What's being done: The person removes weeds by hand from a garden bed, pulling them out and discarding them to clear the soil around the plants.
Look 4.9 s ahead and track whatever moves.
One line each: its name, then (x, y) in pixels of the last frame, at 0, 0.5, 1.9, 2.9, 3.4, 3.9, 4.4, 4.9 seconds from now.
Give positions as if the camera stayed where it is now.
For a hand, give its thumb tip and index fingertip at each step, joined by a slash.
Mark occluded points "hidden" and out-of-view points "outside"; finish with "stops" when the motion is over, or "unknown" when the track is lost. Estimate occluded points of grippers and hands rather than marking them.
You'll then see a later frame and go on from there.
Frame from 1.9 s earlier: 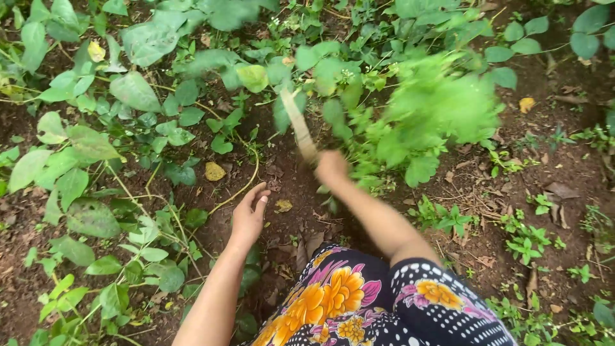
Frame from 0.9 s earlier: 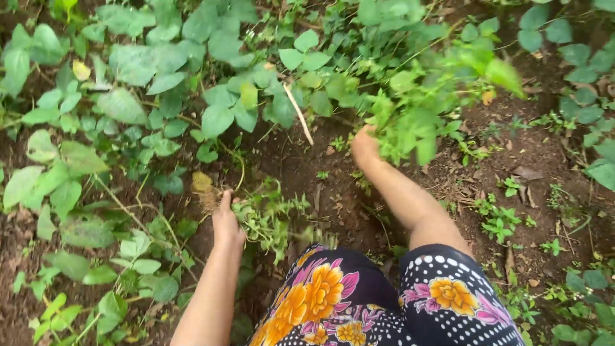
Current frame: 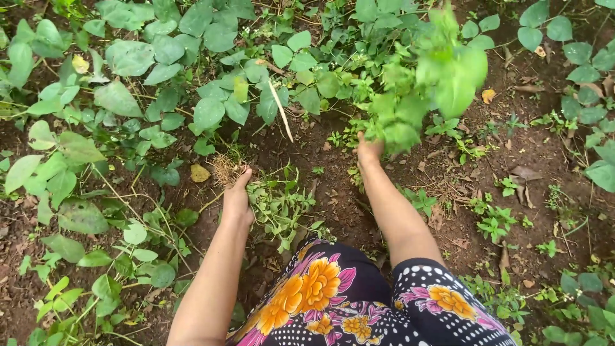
leafy weed bunch with brown roots: (271, 200) (295, 173) (96, 243) outside outside outside outside outside
long leafy bean vine: (423, 86) (318, 139) (159, 181) outside outside outside (44, 169) (21, 187)
left hand: (246, 177)/(237, 186) (311, 151)/(297, 164) (82, 229)/(102, 211) outside outside outside (6, 296)/(14, 290) outside
right hand: (356, 134)/(375, 142) (346, 152)/(353, 146) (233, 160)/(235, 138) (36, 149)/(21, 160) (88, 84)/(82, 94) (50, 128)/(49, 136) (77, 52)/(70, 58) (107, 77)/(100, 78)

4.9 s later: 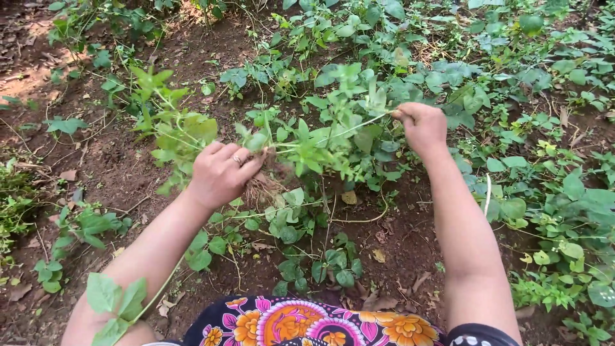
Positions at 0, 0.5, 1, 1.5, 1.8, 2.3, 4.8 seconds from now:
leafy weed bunch with brown roots: (211, 154) (237, 169) (220, 177) (154, 248) (284, 180) (302, 168) outside
long leafy bean vine: (332, 130) (310, 131) (280, 128) (316, 59) (331, 62) (304, 60) (354, 154)
left hand: (259, 162)/(259, 161) (240, 136)/(234, 147) (230, 142)/(231, 157) (127, 205)/(116, 209) (285, 171)/(284, 155) (299, 146)/(304, 136) (37, 171)/(4, 171)
right hand: (398, 111)/(395, 109) (322, 167)/(306, 145) (288, 149)/(289, 139) (338, 112)/(346, 107) (330, 112)/(337, 110) (333, 126)/(331, 124) (411, 146)/(413, 139)

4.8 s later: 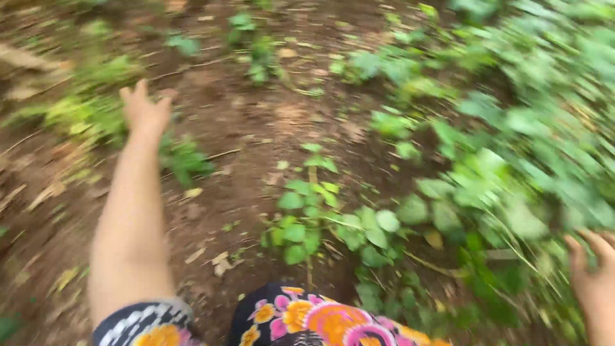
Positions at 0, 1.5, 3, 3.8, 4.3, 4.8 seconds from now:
left hand: (173, 94)/(143, 82) (476, 328)/(474, 318) outside (492, 338)/(490, 334) (480, 322)/(480, 321) (491, 337)/(491, 334)
right hand: (570, 240)/(575, 234) outside outside outside outside outside

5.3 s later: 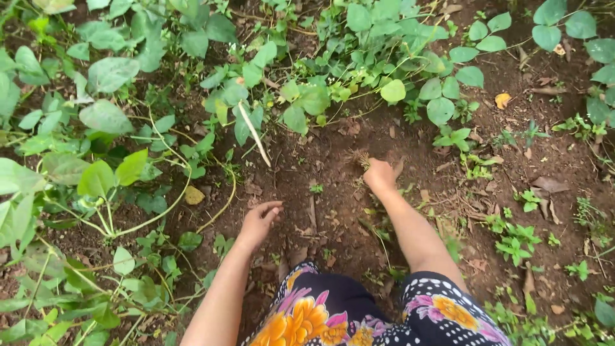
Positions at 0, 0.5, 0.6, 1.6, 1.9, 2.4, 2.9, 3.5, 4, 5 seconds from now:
small-leaved weed bunch with fibrous roots: (389, 178) (352, 133) (351, 138) (357, 141) (341, 171) (199, 215) (162, 231) (236, 220) (265, 209) (279, 187)
mixed green weed bunch with muddy roots: (450, 247) (450, 247) (450, 247) (450, 247) (450, 247) (450, 247) (450, 247) (450, 247) (447, 280) (535, 146)
left hand: (275, 212)/(280, 205) (262, 215)/(266, 209) (259, 216)/(264, 210) (259, 214)/(265, 209) (282, 198)/(275, 189) (145, 222)/(164, 225) (150, 210)/(112, 209) (253, 227)/(250, 211) (278, 220)/(281, 201) (290, 198)/(289, 183)
right hand: (371, 174)/(368, 171) (311, 136)/(311, 138) (314, 138)/(316, 145) (315, 135)/(319, 140) (296, 174)/(299, 175) (254, 219)/(253, 178) (350, 159)/(348, 158) (329, 201)/(329, 204) (381, 229)/(380, 233) (438, 148)/(438, 150)

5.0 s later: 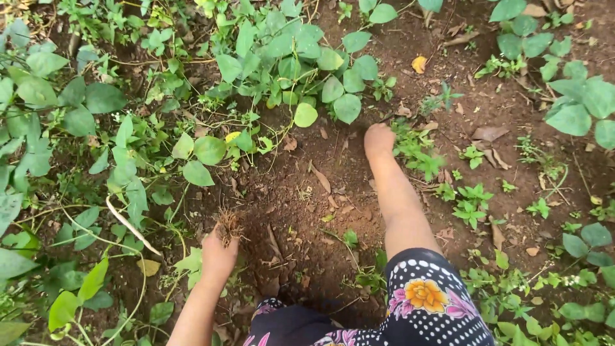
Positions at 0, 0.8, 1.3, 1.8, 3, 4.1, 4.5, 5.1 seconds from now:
small-leaved weed bunch with fibrous roots: (216, 240) (233, 220) (226, 228) (222, 222) (233, 225) (231, 224) (231, 230) (226, 240)
mixed green weed bunch with muddy roots: (411, 149) (371, 117) (361, 139) (377, 119) (411, 151) (425, 147) (398, 175) (437, 180)
left hand: (235, 243)/(231, 227) (252, 221)/(246, 208) (243, 232)/(243, 223) (239, 226)/(240, 218) (243, 223)/(240, 234) (238, 224)/(234, 236) (236, 227)/(237, 237) (233, 235)/(234, 240)
right hand: (376, 132)/(378, 133) (321, 122)/(322, 105) (332, 143)/(333, 142) (337, 110)/(341, 109) (384, 139)/(396, 128) (397, 129)/(400, 134) (362, 169)/(349, 173) (402, 151)/(397, 155)

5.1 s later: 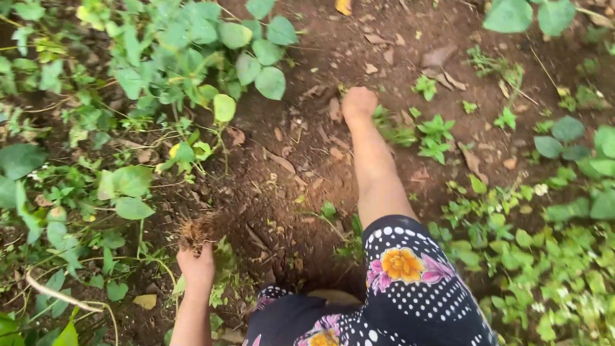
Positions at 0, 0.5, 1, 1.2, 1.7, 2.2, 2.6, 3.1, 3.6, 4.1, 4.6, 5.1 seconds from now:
small-leaved weed bunch with fibrous roots: (202, 250) (211, 236) (208, 244) (211, 237) (212, 248) (207, 265) (195, 288) (197, 285) (194, 278) (195, 265) (217, 237) (243, 270)
mixed green weed bunch with muddy roots: (384, 123) (414, 163) (450, 145) (454, 157) (446, 174) (374, 218) (363, 209) (364, 216) (376, 236) (442, 200) (408, 140) (260, 186)
left hand: (207, 242)/(209, 247) (220, 235)/(206, 237) (218, 242)/(212, 241) (218, 251)/(211, 241) (223, 262)/(207, 251) (214, 281)/(191, 268) (202, 296)/(181, 289) (207, 295)/(197, 279) (203, 287)/(197, 278) (191, 244)/(186, 233) (220, 228)/(215, 213) (229, 249)/(229, 208)
right hand: (356, 99)/(353, 104) (387, 141)/(392, 145) (421, 144)/(433, 118) (424, 139)/(427, 143) (418, 155)/(421, 158) (335, 234)/(355, 219) (349, 215)/(369, 209) (363, 222)/(368, 218) (358, 227)/(374, 218) (424, 167)/(434, 143) (400, 142)/(405, 130) (234, 193)/(223, 166)

